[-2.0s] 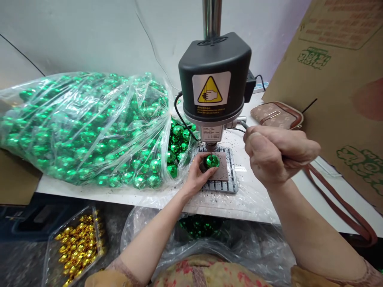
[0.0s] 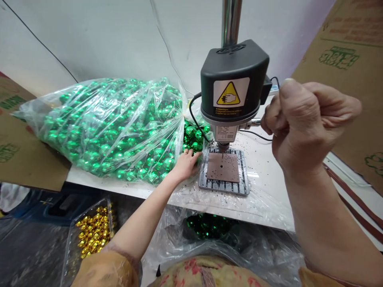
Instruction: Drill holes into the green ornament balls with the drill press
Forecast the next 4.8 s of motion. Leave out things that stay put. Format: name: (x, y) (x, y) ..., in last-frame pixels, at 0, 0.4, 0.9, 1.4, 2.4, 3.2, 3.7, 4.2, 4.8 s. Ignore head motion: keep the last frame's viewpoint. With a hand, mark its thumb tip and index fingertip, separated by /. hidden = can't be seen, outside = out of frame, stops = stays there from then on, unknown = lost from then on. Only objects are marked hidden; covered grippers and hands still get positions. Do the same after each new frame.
drill press feed lever: (257, 122) (259, 122) (263, 121) (264, 120) (261, 122) (261, 125) (260, 130) (259, 122) (258, 123)
green ornament ball: (194, 156) (196, 153) (212, 159) (218, 159) (222, 163) (222, 163) (222, 163) (218, 174) hidden
left hand: (193, 164)/(202, 155) (195, 150)/(195, 144) (215, 158)/(209, 151) (222, 163)/(216, 153) (226, 167)/(222, 155) (227, 167)/(222, 155) (227, 167)/(222, 155) (225, 179)/(217, 166) (194, 153)/(197, 150)
right hand: (280, 86)/(281, 128) (281, 88)/(282, 130) (286, 84)/(281, 127) (295, 83)/(283, 127) (276, 114)/(280, 153) (265, 136)/(284, 163) (254, 150)/(280, 171) (278, 79)/(284, 120) (283, 81)/(284, 125)

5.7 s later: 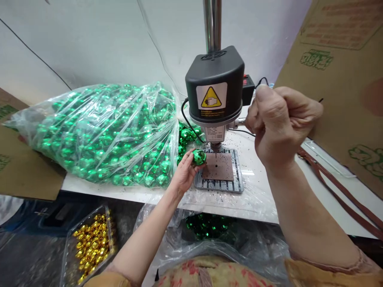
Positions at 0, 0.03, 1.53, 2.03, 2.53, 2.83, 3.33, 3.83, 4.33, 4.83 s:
drill press feed lever: (242, 122) (242, 122) hidden hidden (265, 121) (246, 125) stops
green ornament ball: hidden hidden hidden hidden hidden hidden (185, 145) (203, 160) (209, 159) (214, 161)

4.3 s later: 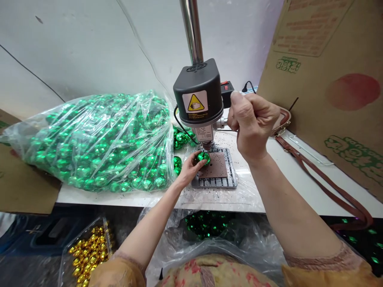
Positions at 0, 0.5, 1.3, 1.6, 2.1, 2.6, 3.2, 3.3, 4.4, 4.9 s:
green ornament ball: (203, 159) (208, 160) (211, 161) (212, 161) (212, 161) (212, 161) (212, 161) (209, 162) hidden hidden
green ornament ball: hidden hidden (173, 160) (173, 160) (173, 160) (173, 160) (173, 160) (173, 160) (185, 159) (191, 158)
left hand: (206, 159)/(203, 151) (213, 164)/(207, 152) (216, 166)/(210, 154) (216, 166)/(210, 154) (217, 166)/(211, 154) (217, 166)/(211, 154) (216, 166)/(211, 154) (214, 166)/(208, 155) (181, 158)/(181, 153) (192, 156)/(190, 151)
right hand: (234, 93)/(237, 126) (233, 93)/(238, 127) (232, 113)/(242, 140) (233, 118)/(243, 144) (231, 131)/(249, 151) (230, 140)/(251, 155) (230, 126)/(245, 147) (229, 100)/(239, 127) stops

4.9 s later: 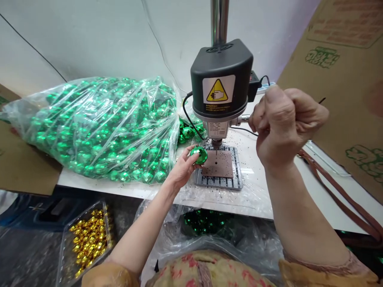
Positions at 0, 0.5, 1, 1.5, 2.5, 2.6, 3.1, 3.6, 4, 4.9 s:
green ornament ball: (199, 155) (210, 157) (215, 156) (220, 158) (217, 159) (217, 159) (218, 159) (221, 221) hidden hidden
green ornament ball: hidden hidden (188, 148) (188, 148) (188, 148) (188, 148) (188, 148) (188, 148) (188, 150) (203, 154)
left hand: (199, 152)/(196, 146) (212, 163)/(208, 151) (216, 162)/(212, 148) (223, 165)/(217, 151) (223, 166)/(217, 152) (223, 166)/(217, 152) (222, 166)/(216, 152) (227, 241)/(229, 218) (184, 155)/(192, 145) (203, 151)/(199, 145)
right hand: (267, 90)/(266, 128) (272, 94)/(261, 127) (268, 93)/(266, 131) (270, 90)/(265, 129) (256, 131)/(268, 155) (255, 135)/(270, 157) (257, 117)/(265, 149) (270, 77)/(268, 120) (272, 78)/(268, 120) (270, 83)/(268, 126)

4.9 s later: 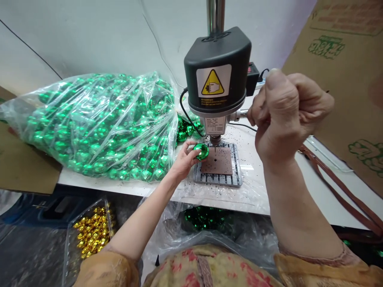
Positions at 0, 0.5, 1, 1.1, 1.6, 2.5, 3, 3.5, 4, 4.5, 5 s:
green ornament ball: (201, 151) (207, 148) (213, 151) (214, 152) (216, 154) (218, 155) (217, 155) (217, 156) (218, 155) (218, 182) hidden
left hand: (201, 148)/(197, 142) (208, 149)/(202, 142) (215, 157)/(210, 144) (215, 158)/(211, 145) (219, 162)/(213, 148) (221, 162)/(214, 149) (221, 163)/(214, 150) (221, 162)/(213, 150) (221, 163)/(214, 150) (224, 193)/(221, 179) (184, 165)/(188, 159)
right hand: (269, 73)/(267, 120) (271, 72)/(266, 120) (272, 72)/(271, 121) (273, 70)/(271, 120) (269, 74)/(272, 121) (269, 74)/(270, 123) (261, 111)/(263, 144) (256, 126)/(265, 149) (247, 134)/(263, 156) (265, 63)/(271, 108) (268, 60)/(268, 110)

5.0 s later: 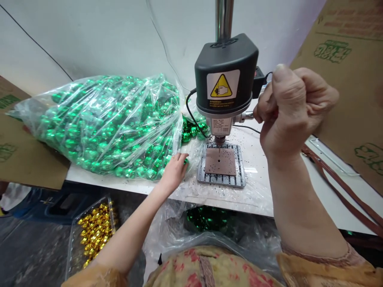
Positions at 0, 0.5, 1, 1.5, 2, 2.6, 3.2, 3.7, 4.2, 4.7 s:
green ornament ball: (185, 162) (189, 150) (207, 157) (215, 154) (221, 155) (221, 156) (221, 156) (220, 156) (218, 167) hidden
left hand: (188, 164)/(192, 159) (189, 149)/(189, 141) (206, 154)/(203, 150) (217, 158)/(212, 149) (223, 161)/(217, 148) (225, 162)/(218, 149) (225, 162)/(219, 149) (225, 162)/(219, 149) (224, 177)/(217, 163) (204, 189)/(209, 181)
right hand: (274, 65)/(273, 111) (276, 69)/(273, 115) (277, 73)/(274, 116) (279, 74)/(274, 117) (278, 72)/(274, 117) (269, 105)/(272, 140) (260, 126)/(270, 151) (250, 140)/(267, 158) (270, 73)/(275, 114) (275, 76)/(273, 117)

